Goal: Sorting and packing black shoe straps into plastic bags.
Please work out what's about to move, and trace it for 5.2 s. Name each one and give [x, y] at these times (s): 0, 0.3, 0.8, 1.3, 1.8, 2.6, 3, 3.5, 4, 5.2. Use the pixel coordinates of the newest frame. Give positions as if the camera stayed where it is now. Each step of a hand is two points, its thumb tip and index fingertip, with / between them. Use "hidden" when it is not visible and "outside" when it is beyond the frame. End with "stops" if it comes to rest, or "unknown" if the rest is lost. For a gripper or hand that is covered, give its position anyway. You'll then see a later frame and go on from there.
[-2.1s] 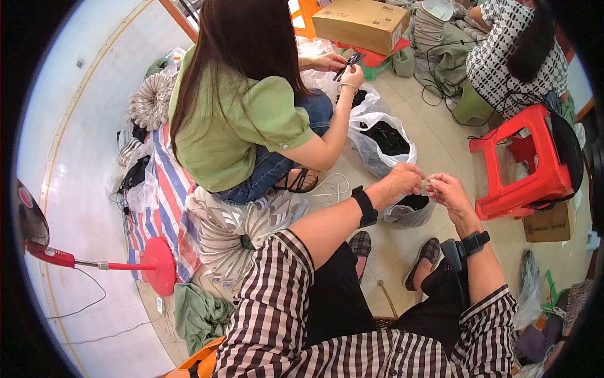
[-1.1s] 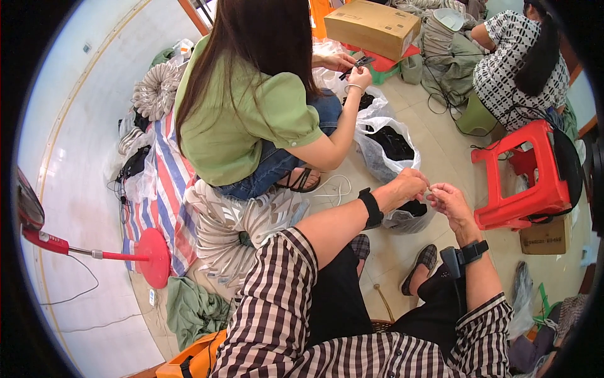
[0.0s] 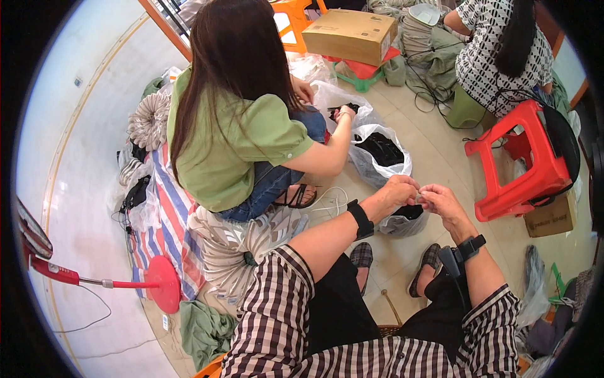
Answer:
small pale grey strip: [419, 197] [418, 196] [418, 196] [418, 195] [424, 198] [445, 189] [420, 210] [420, 214] [427, 207] [427, 211]
left hand: [416, 194]/[419, 190] [415, 194]/[418, 190] [415, 193]/[418, 189] [414, 193]/[416, 186] [408, 187]/[412, 183] [420, 204]/[422, 192] [420, 206]/[422, 198] [421, 207]/[428, 202] [422, 199]/[425, 194] [420, 198]/[423, 193]
right hand: [422, 191]/[420, 193] [422, 191]/[419, 192] [421, 191]/[418, 192] [424, 193]/[420, 193] [426, 186]/[423, 187] [447, 186]/[441, 183] [422, 204]/[416, 199] [419, 204]/[412, 199] [431, 199]/[425, 194] [430, 201]/[424, 197]

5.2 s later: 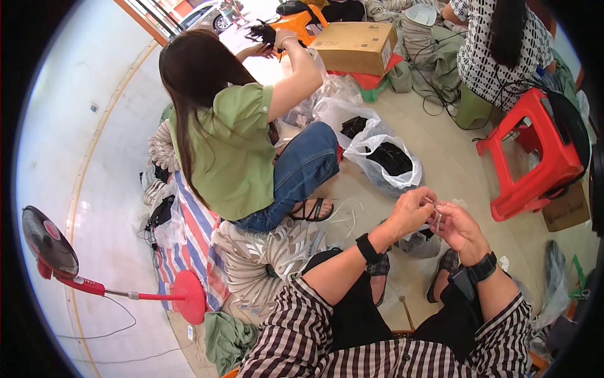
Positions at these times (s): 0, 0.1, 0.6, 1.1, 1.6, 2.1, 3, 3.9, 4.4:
left hand: [428, 204]/[432, 199] [429, 205]/[433, 200] [428, 206]/[432, 200] [428, 206]/[432, 201] [427, 209]/[432, 202] [428, 208]/[432, 201] [421, 200]/[426, 197] [411, 185]/[415, 181] [430, 213]/[432, 208]

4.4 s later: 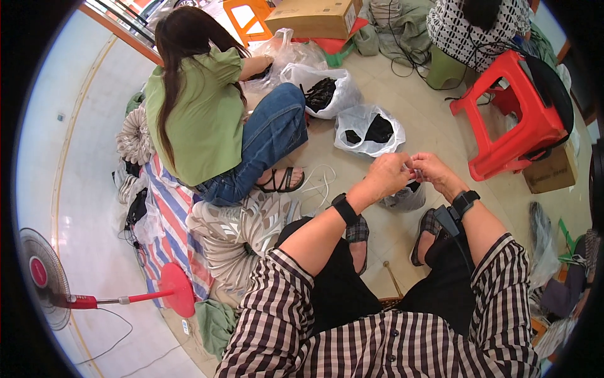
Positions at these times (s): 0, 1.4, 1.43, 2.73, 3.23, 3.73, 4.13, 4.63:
right hand: [410, 163]/[408, 164] [402, 169]/[397, 171] stops

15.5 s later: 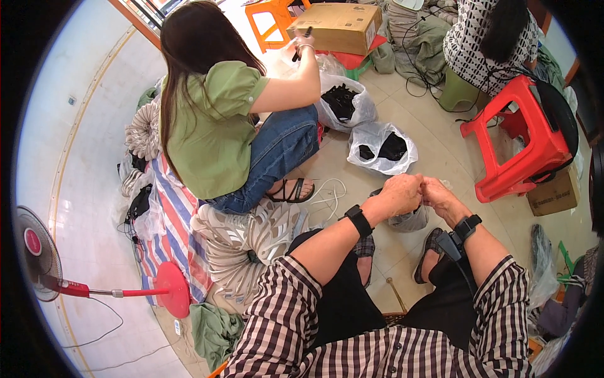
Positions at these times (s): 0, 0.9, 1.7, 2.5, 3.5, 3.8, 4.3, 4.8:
left hand: [417, 192]/[417, 185] [416, 193]/[417, 185] [416, 194]/[417, 187] [417, 194]/[419, 183] [416, 194]/[418, 185] [417, 194]/[418, 185] [416, 195]/[419, 183] [416, 204]/[420, 199]
right hand: [414, 187]/[409, 187] [413, 186]/[408, 187] [412, 187]/[408, 190] [414, 187]/[407, 189] [414, 188]/[407, 189] [412, 188]/[405, 188] [413, 187]/[407, 187] [432, 160]/[428, 156]

